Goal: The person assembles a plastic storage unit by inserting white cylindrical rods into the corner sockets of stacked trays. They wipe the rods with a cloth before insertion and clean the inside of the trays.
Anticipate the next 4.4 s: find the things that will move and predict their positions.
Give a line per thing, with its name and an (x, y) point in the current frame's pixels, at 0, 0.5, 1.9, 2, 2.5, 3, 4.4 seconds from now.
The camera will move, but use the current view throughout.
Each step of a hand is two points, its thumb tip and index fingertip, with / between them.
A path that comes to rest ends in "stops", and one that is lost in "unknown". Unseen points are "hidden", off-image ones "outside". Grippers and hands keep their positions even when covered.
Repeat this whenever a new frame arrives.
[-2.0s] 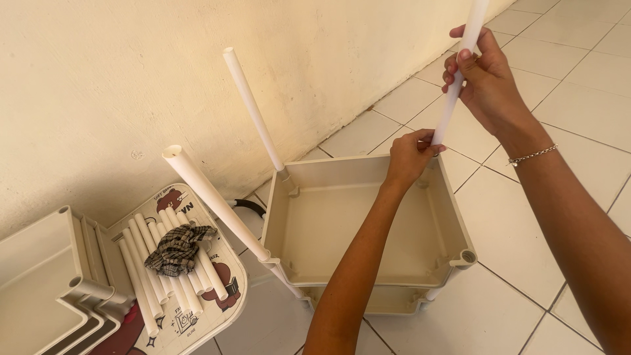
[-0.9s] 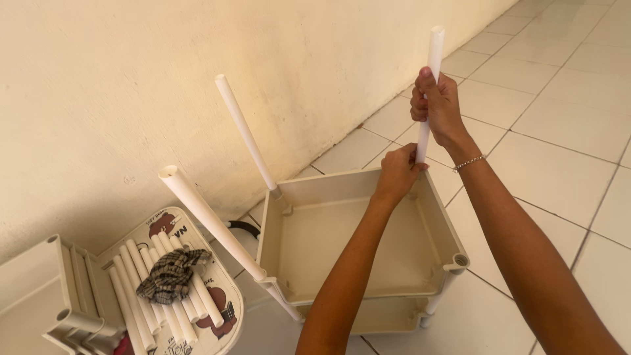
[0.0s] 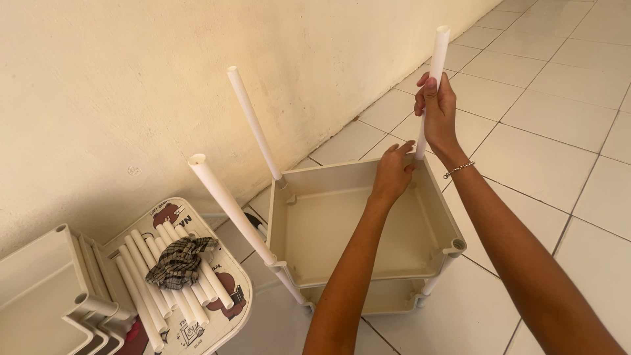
white plastic rod: (431, 94) (197, 298) stops
white plastic rod: hidden hidden (190, 270) (195, 265) (141, 242) (153, 294) (155, 281)
checkered cloth: (178, 261) (178, 261) (177, 229) (176, 233) (147, 273) (141, 208) (179, 166)
left hand: (411, 164)/(412, 143) (306, 254)/(305, 240) (214, 298)/(200, 291) (206, 296)/(205, 286) (165, 300)/(167, 294) outside/(181, 352) (132, 349)/outside
right hand: (431, 77)/(420, 85) (368, 148)/(383, 142) (184, 231)/(173, 215) (182, 231)/(173, 225) (141, 271)/(155, 270) (140, 205)/(150, 209) (162, 174)/(158, 170)

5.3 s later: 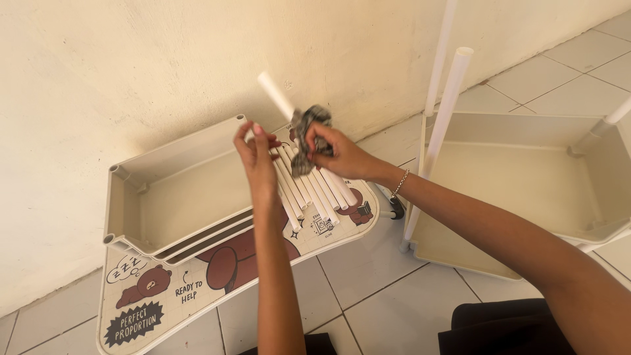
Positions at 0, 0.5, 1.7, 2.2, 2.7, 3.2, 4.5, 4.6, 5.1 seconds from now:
white plastic rod: (307, 133) (325, 117) (289, 103) (315, 126) (334, 166) (300, 159) (316, 186) (320, 192) (295, 179)
checkered cloth: (310, 136) (324, 112) (297, 142) (310, 141) (330, 106) (301, 140) (318, 134) (327, 134) (334, 181)
left hand: (260, 133)/(258, 130) (334, 173)/(342, 188) (286, 158)/(298, 186) (310, 170)/(325, 196) (331, 211)/(338, 235) (285, 185)/(279, 195) (319, 221)/(317, 225) (314, 232)/(317, 236) (306, 226)/(313, 228)
right hand: (308, 157)/(315, 150) (315, 119)/(324, 119) (303, 120)/(294, 134) (303, 119)/(300, 131) (330, 84)/(328, 96) (302, 161)/(285, 141) (319, 113)/(317, 124) (323, 115)/(324, 124) (325, 178)/(314, 160)

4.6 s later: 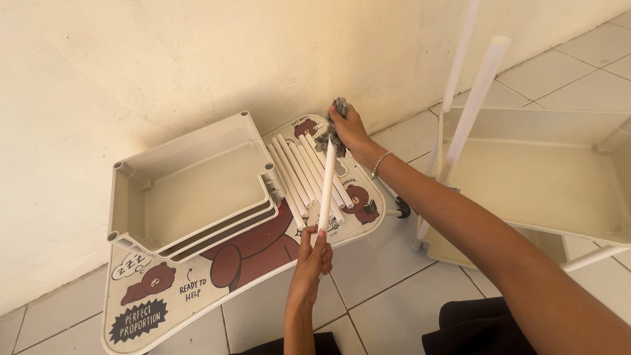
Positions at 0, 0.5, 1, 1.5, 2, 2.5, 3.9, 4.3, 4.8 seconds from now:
white plastic rod: (327, 187) (303, 174) (467, 134) outside outside outside outside outside hidden
checkered cloth: (334, 128) (342, 176) (353, 167) stops
left hand: (321, 228)/(324, 233) (314, 222)/(320, 224) (471, 202)/(464, 185) outside outside outside outside (630, 214)/outside (375, 209)/(375, 200)
right hand: (331, 108)/(332, 117) (333, 173)/(321, 155) (459, 133)/(445, 82) outside outside outside outside outside (434, 193)/(427, 170)

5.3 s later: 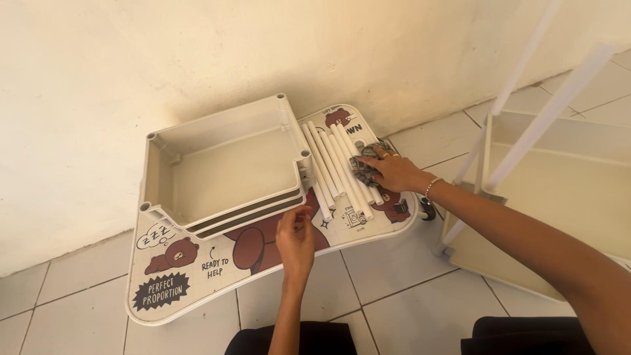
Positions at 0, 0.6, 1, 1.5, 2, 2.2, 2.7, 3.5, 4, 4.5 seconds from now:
checkered cloth: (369, 165) (367, 131) (289, 122) (253, 140) (204, 164) (201, 193) (265, 158) (251, 177) (211, 169) (252, 178)
beige plastic tray: (229, 164) (229, 164) (231, 167) (236, 165) (234, 166) (233, 165) (230, 165) (232, 166) (238, 166) (237, 176)
left hand: (307, 217)/(308, 209) (166, 213)/(128, 211) (181, 208)/(155, 198) (194, 218)/(160, 211) (191, 217)/(160, 212) (189, 215)/(158, 212) (192, 216)/(161, 213) (192, 217)/(160, 213) (200, 223)/(162, 214) (196, 234)/(158, 225)
right hand: (373, 178)/(361, 159) (373, 130)/(361, 119) (293, 117)/(273, 109) (262, 138)/(250, 133) (215, 180)/(205, 175) (213, 205)/(205, 200) (279, 161)/(267, 160) (263, 183)/(253, 181) (228, 177)/(203, 168) (266, 184)/(247, 180)

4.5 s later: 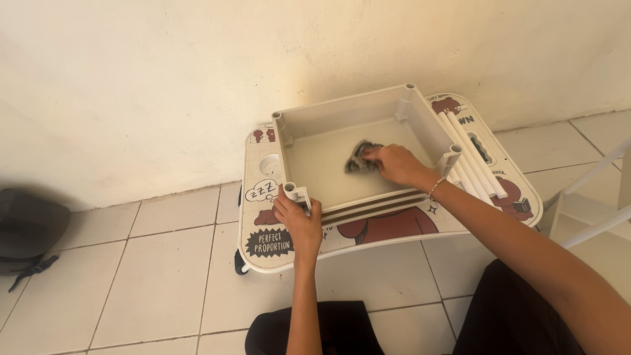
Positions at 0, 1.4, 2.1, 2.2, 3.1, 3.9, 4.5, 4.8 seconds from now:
checkered cloth: (363, 158) (317, 183) (303, 162) (304, 174) (313, 185) (305, 166) (365, 161) (319, 149)
right hand: (379, 166)/(360, 158) (330, 194)/(316, 192) (319, 170)/(301, 170) (318, 189)/(308, 189) (320, 195)/(308, 192) (316, 175)/(303, 171) (373, 169)/(358, 163) (328, 158)/(313, 153)

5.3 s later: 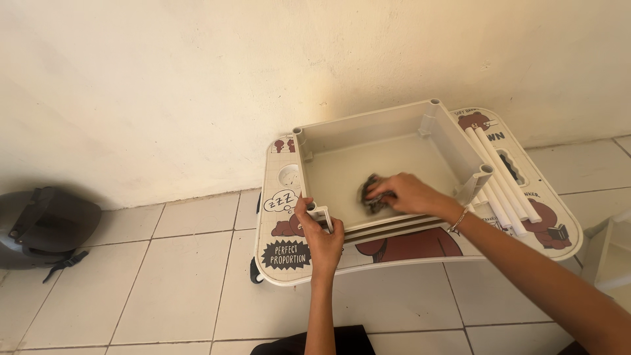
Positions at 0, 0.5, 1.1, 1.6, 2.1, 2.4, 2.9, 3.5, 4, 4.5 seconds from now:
checkered cloth: (374, 194) (364, 160) (368, 159) (344, 192) (386, 154) (328, 183) (373, 166) (356, 186) (311, 132) (348, 149)
beige plastic tray: (385, 170) (385, 171) (391, 168) (390, 164) (388, 163) (389, 165) (392, 168) (396, 167) (397, 168) (402, 170)
left hand: (335, 219)/(310, 197) (335, 218)/(311, 197) (339, 215)/(316, 193) (339, 215)/(315, 192) (340, 216)/(315, 194) (337, 217)/(314, 195) (338, 218)/(315, 197) (316, 181)/(305, 171) (313, 166)/(303, 145) (314, 167)/(307, 143)
right hand: (386, 202)/(365, 199) (373, 169)/(359, 163) (377, 165)/(363, 159) (360, 199)/(342, 196) (396, 163)/(379, 156) (342, 192)/(323, 186) (383, 174)/(366, 166) (368, 196)/(352, 180) (324, 153)/(311, 139) (357, 161)/(354, 159)

